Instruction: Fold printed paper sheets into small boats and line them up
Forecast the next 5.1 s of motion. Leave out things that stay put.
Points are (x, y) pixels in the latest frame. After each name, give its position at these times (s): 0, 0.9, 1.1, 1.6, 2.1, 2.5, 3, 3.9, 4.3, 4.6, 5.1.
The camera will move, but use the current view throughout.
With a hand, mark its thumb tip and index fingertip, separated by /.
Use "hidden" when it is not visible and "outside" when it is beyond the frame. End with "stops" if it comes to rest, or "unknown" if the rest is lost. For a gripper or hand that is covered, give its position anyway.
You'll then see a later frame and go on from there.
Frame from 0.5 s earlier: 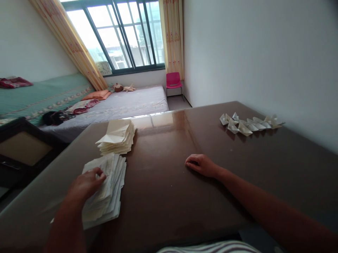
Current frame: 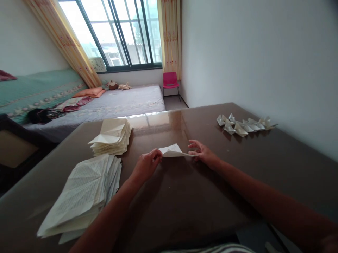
white printed paper sheet: (173, 151) (171, 149) (172, 149) (183, 143) (180, 150) (180, 156) (178, 149) stops
white printed paper sheet: hidden hidden (171, 143) (145, 153) (90, 179) (86, 181) stops
left hand: (161, 158)/(162, 158) (162, 155)/(160, 154) (163, 155)/(161, 152) (128, 161)/(131, 154) (57, 208)/(72, 193) (152, 176)/(158, 160) (170, 156)/(170, 155) (170, 155)/(172, 151) (170, 157)/(172, 152) (175, 160)/(180, 153) (173, 158)/(175, 155)
right hand: (189, 153)/(187, 144) (184, 152)/(187, 157) (183, 153)/(186, 155) (190, 146)/(193, 147) (190, 153)/(192, 152) (189, 157)/(191, 155) (190, 149)/(189, 151) (188, 148)/(186, 147) (188, 149)/(185, 147) (187, 149)/(184, 145) (183, 159)/(179, 148)

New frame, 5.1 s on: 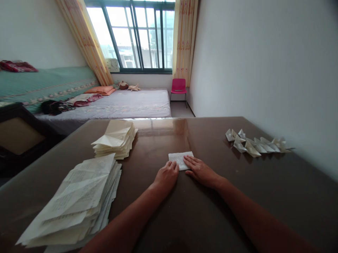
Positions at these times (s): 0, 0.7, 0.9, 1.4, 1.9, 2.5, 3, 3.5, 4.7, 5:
white printed paper sheet: (181, 160) (180, 156) (180, 156) (180, 157) (180, 154) (178, 154) (184, 153) stops
left hand: (176, 171)/(178, 167) (181, 170)/(183, 160) (182, 172)/(184, 162) (180, 170)/(180, 162) (175, 167)/(179, 161) (179, 167)/(182, 161) (180, 163)/(182, 162) (176, 157)/(176, 153) (180, 161)/(183, 156) (183, 165)/(185, 159)
right hand: (186, 173)/(183, 160) (185, 165)/(182, 156) (185, 166)/(181, 156) (186, 172)/(186, 156) (188, 165)/(187, 160) (190, 160)/(189, 161) (185, 163)/(183, 163) (188, 154)/(188, 155) (188, 154)/(189, 148) (189, 152)/(188, 147)

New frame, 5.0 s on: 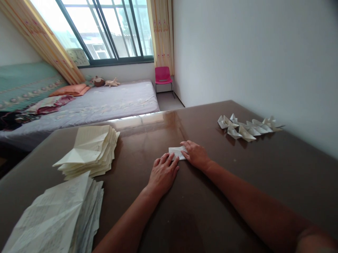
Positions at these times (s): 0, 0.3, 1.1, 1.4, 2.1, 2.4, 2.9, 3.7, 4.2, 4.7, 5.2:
white printed paper sheet: (178, 153) (178, 151) (179, 155) (176, 152) (178, 155) (170, 152) stops
left hand: (178, 167)/(179, 158) (175, 167)/(178, 158) (171, 163)/(171, 151) (170, 161)/(167, 150) (173, 161)/(174, 156) (163, 159)/(160, 145) (168, 162)/(173, 157) (167, 163)/(171, 162) (169, 164)/(172, 159) stops
right hand: (182, 150)/(181, 144) (174, 172)/(172, 154) (182, 157)/(180, 145) (183, 151)/(179, 152) (182, 151)/(180, 151) (177, 152)/(171, 139) (179, 157)/(176, 158) (176, 152)/(181, 154) (176, 151)/(181, 153) (176, 152)/(181, 153) (177, 153)/(175, 150)

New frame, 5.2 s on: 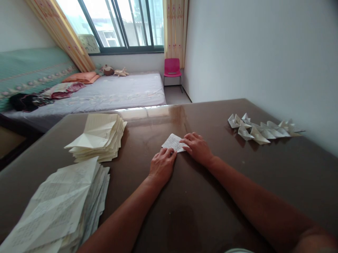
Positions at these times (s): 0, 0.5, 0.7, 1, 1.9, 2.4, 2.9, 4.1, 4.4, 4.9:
left hand: (175, 158)/(178, 153) (174, 158)/(178, 153) (174, 158)/(178, 153) (174, 158)/(178, 153) (171, 157)/(172, 148) (177, 160)/(178, 159) (174, 153)/(175, 150) (172, 152)/(173, 152) stops
right hand: (182, 147)/(181, 145) (187, 150)/(186, 152) (186, 152)/(184, 152) (187, 153)/(185, 154) (186, 145)/(180, 143) (185, 145)/(180, 146) (184, 152)/(181, 152) (183, 153)/(181, 152) (183, 154)/(180, 152) (186, 153)/(180, 153)

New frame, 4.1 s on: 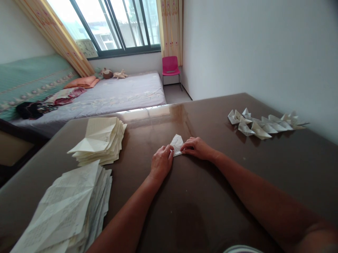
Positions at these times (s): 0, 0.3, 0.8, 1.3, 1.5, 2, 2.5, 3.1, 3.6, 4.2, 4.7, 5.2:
left hand: (172, 152)/(173, 151) (172, 152)/(174, 151) (170, 151)/(172, 151) (180, 161)/(184, 154) (179, 161)/(183, 154) (182, 162)/(184, 154) (183, 162)/(184, 154) (182, 162)/(185, 153) (182, 162)/(184, 152) (182, 163)/(184, 152) (181, 163)/(178, 153) (174, 156)/(173, 153)
right hand: (183, 153)/(181, 152) (183, 153)/(180, 152) (186, 153)/(180, 153) (186, 152)/(181, 152) (189, 148)/(182, 148) (192, 151)/(183, 153) (195, 152)/(185, 154) (189, 148)/(180, 147) (190, 149)/(179, 148) (188, 148)/(177, 146) (188, 148)/(177, 146) (181, 151)/(181, 141)

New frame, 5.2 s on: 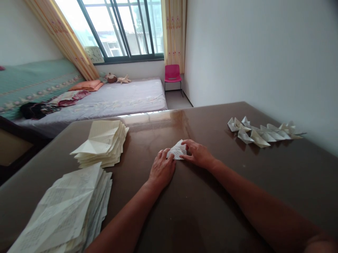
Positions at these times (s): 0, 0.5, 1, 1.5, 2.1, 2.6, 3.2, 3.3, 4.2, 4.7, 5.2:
white printed paper sheet: (178, 151) (178, 156) (184, 159) (181, 160) stops
left hand: (174, 161)/(174, 158) (169, 157)/(174, 151) (179, 168)/(182, 160) (173, 161)/(178, 153) (178, 160)/(180, 155) (177, 161)/(181, 155) (179, 163)/(182, 157) (180, 164)/(183, 157) (181, 167)/(184, 160) stops
right hand: (182, 156)/(182, 146) (186, 152)/(184, 155) (187, 150)/(184, 151) (182, 152)/(179, 153) (184, 160)/(179, 151) (188, 156)/(187, 156) (187, 161)/(185, 159) (187, 162)/(184, 159) (193, 166)/(185, 160) (188, 166)/(185, 164) (188, 165)/(188, 167)

